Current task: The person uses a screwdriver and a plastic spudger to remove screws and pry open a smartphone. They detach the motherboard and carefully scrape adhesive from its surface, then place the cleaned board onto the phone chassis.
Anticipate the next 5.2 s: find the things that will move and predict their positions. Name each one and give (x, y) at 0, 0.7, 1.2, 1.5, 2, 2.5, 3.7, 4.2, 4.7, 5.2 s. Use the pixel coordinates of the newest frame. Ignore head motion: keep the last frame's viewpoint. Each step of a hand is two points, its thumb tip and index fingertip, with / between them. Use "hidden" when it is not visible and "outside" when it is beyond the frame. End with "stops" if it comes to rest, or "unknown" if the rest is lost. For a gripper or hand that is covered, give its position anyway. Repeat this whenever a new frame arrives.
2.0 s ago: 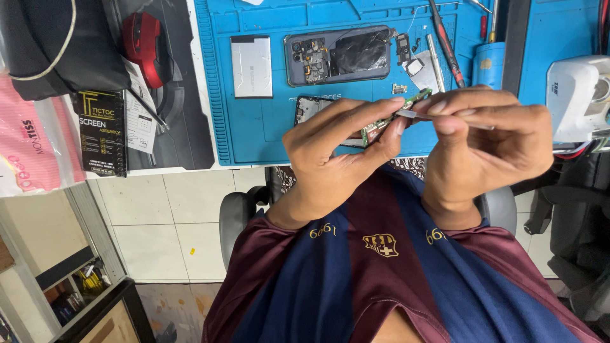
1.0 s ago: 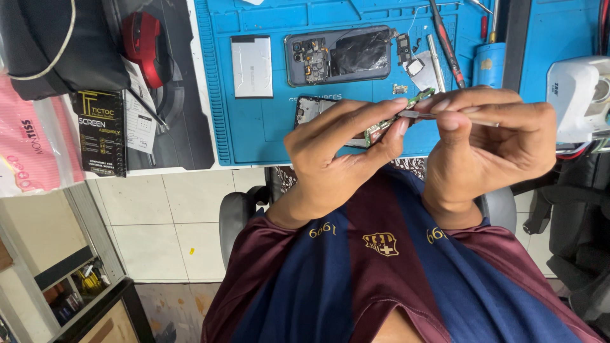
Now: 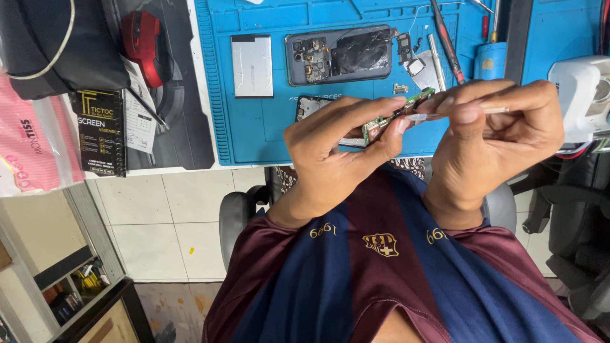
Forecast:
thin translucent plastic spudger: (456, 114) (455, 116) (456, 125) (458, 120) (461, 117) (456, 122) (450, 130) (460, 124) (447, 130) (461, 120)
left hand: (406, 121)/(396, 94) (410, 122)/(402, 96) (412, 125)/(406, 102) (410, 125)/(405, 100) stops
right hand: (469, 102)/(484, 106) (462, 105)/(484, 105) (455, 109)/(489, 119) (461, 98)/(479, 114) (464, 102)/(488, 107) (456, 106)/(486, 114) (446, 122)/(482, 123) (466, 122)/(491, 118) (436, 123)/(473, 125) (468, 120)/(488, 111)

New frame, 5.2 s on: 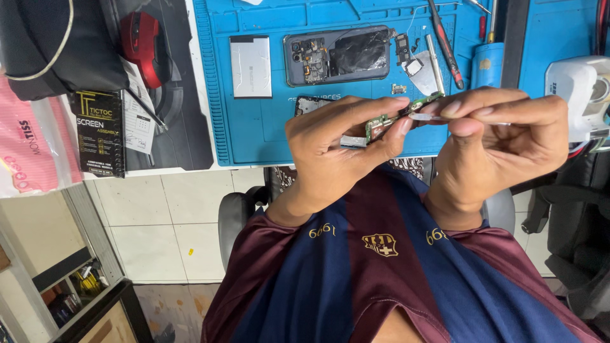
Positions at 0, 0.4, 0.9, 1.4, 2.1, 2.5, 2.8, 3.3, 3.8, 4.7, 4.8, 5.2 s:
thin translucent plastic spudger: (458, 120) (457, 118) (456, 114) stops
left hand: (409, 122)/(401, 96) (411, 125)/(405, 96) (411, 123)/(404, 100) (411, 122)/(404, 102) (409, 123)/(405, 100) (409, 123)/(403, 103) (410, 123)/(404, 103) (410, 126)/(402, 106) stops
right hand: (465, 120)/(485, 111) (463, 107)/(480, 107) (458, 102)/(476, 107) (460, 95)/(478, 106) (464, 90)/(475, 104) (462, 86)/(474, 103) (460, 89)/(472, 103) (462, 89)/(476, 105) stops

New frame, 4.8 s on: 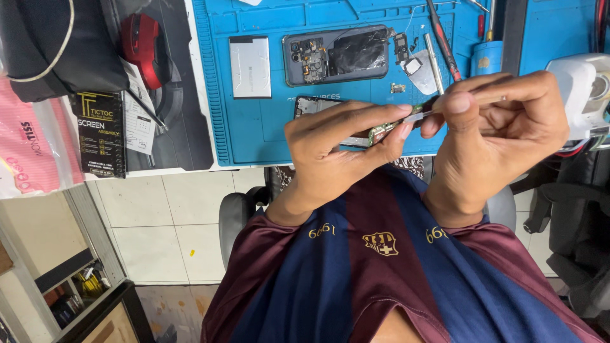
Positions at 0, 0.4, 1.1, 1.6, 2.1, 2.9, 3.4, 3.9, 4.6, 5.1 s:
green phone motherboard: (404, 118) (404, 120) (406, 119) (407, 119) (407, 121) (401, 125) (407, 138) (409, 143) (407, 137) (406, 128)
thin translucent plastic spudger: (455, 109) (456, 108) (453, 109) (462, 108) (457, 109) (505, 114) (511, 100) (469, 112) (465, 109) (451, 135)
left hand: (410, 125)/(403, 105) (410, 128)/(403, 106) (409, 127)/(404, 105) (410, 127)/(406, 105) (411, 130)/(407, 108) (399, 128)/(394, 101) (407, 143)/(391, 114) (412, 149)/(397, 123) (411, 141)/(395, 118) (411, 134)/(401, 105)
right hand: (460, 86)/(475, 105) (463, 84)/(474, 103) (459, 82)/(474, 106) (468, 86)/(482, 105) (464, 81)/(478, 106) (545, 97)/(525, 108) (527, 98)/(531, 106) (471, 117)/(492, 122) (471, 111)/(489, 120) (453, 128)/(473, 136)

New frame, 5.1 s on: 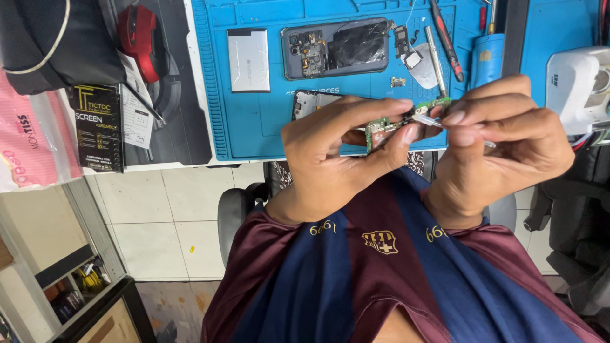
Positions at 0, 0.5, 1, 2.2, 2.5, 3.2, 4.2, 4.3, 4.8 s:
green phone motherboard: (407, 124) (405, 121) (404, 125) (405, 126) (405, 125) (404, 119) (397, 96) (393, 92) (359, 85)
thin translucent plastic spudger: (454, 131) (449, 127) (446, 129) (445, 127) (445, 126) (449, 118) (480, 72) (491, 57) hidden
left hand: (412, 130)/(402, 99) (412, 127)/(399, 99) (407, 128)/(396, 101) (407, 130)/(395, 103) (408, 130)/(397, 103) (407, 123)/(394, 102) (398, 100)/(388, 72) (397, 97)/(384, 62) (362, 91)/(345, 66)
right hand: (456, 123)/(475, 131) (450, 111)/(474, 128) (435, 116)/(467, 128) (431, 123)/(467, 122) (436, 121)/(472, 122) (445, 108)/(475, 115) (485, 62)/(489, 75) (509, 47)/(499, 66) outside

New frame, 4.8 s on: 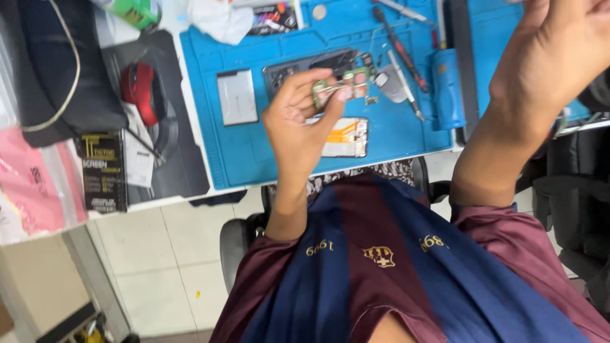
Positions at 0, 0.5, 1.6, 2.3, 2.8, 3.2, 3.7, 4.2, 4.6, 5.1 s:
green phone motherboard: (340, 89) (333, 67) (358, 73) (377, 76) (377, 79) (376, 79) (391, 88) (396, 90) stops
thin translucent plastic spudger: hidden hidden (405, 41) (416, 120) (411, 99) (400, 111) (410, 108) (403, 120) stops
left hand: (343, 94)/(327, 73) (330, 88)/(328, 81) (352, 102)/(327, 50) (372, 95)/(345, 65) (377, 101)/(341, 70) (367, 99)/(342, 74) (363, 99)/(355, 89) (365, 100)/(353, 75) (366, 103)/(355, 86) (371, 110)/(356, 87)
right hand: outside outside (387, 94)/(401, 42) (416, 124)/(423, 109) (409, 103)/(428, 94) (393, 114)/(415, 105) (404, 113)/(424, 107) (392, 118)/(415, 119) (388, 122)/(409, 120) (395, 124)/(414, 122)

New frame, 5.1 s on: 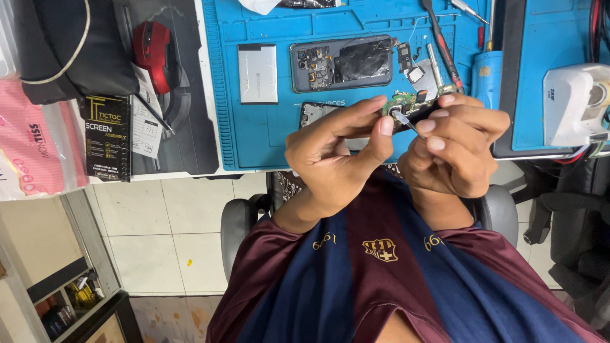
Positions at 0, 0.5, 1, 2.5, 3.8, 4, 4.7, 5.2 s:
green phone motherboard: (417, 107) (419, 106) (421, 104) (414, 100) stops
thin translucent plastic spudger: (419, 134) (433, 130) (440, 129) (427, 127) (448, 113) (450, 111) (437, 118) (432, 121)
right hand: (414, 139)/(434, 138) (433, 141)/(450, 131) (443, 137)/(457, 129) (422, 134)/(438, 124) (447, 120)/(460, 112) (450, 115)/(463, 107) (437, 121)/(453, 115) (427, 122)/(444, 117)

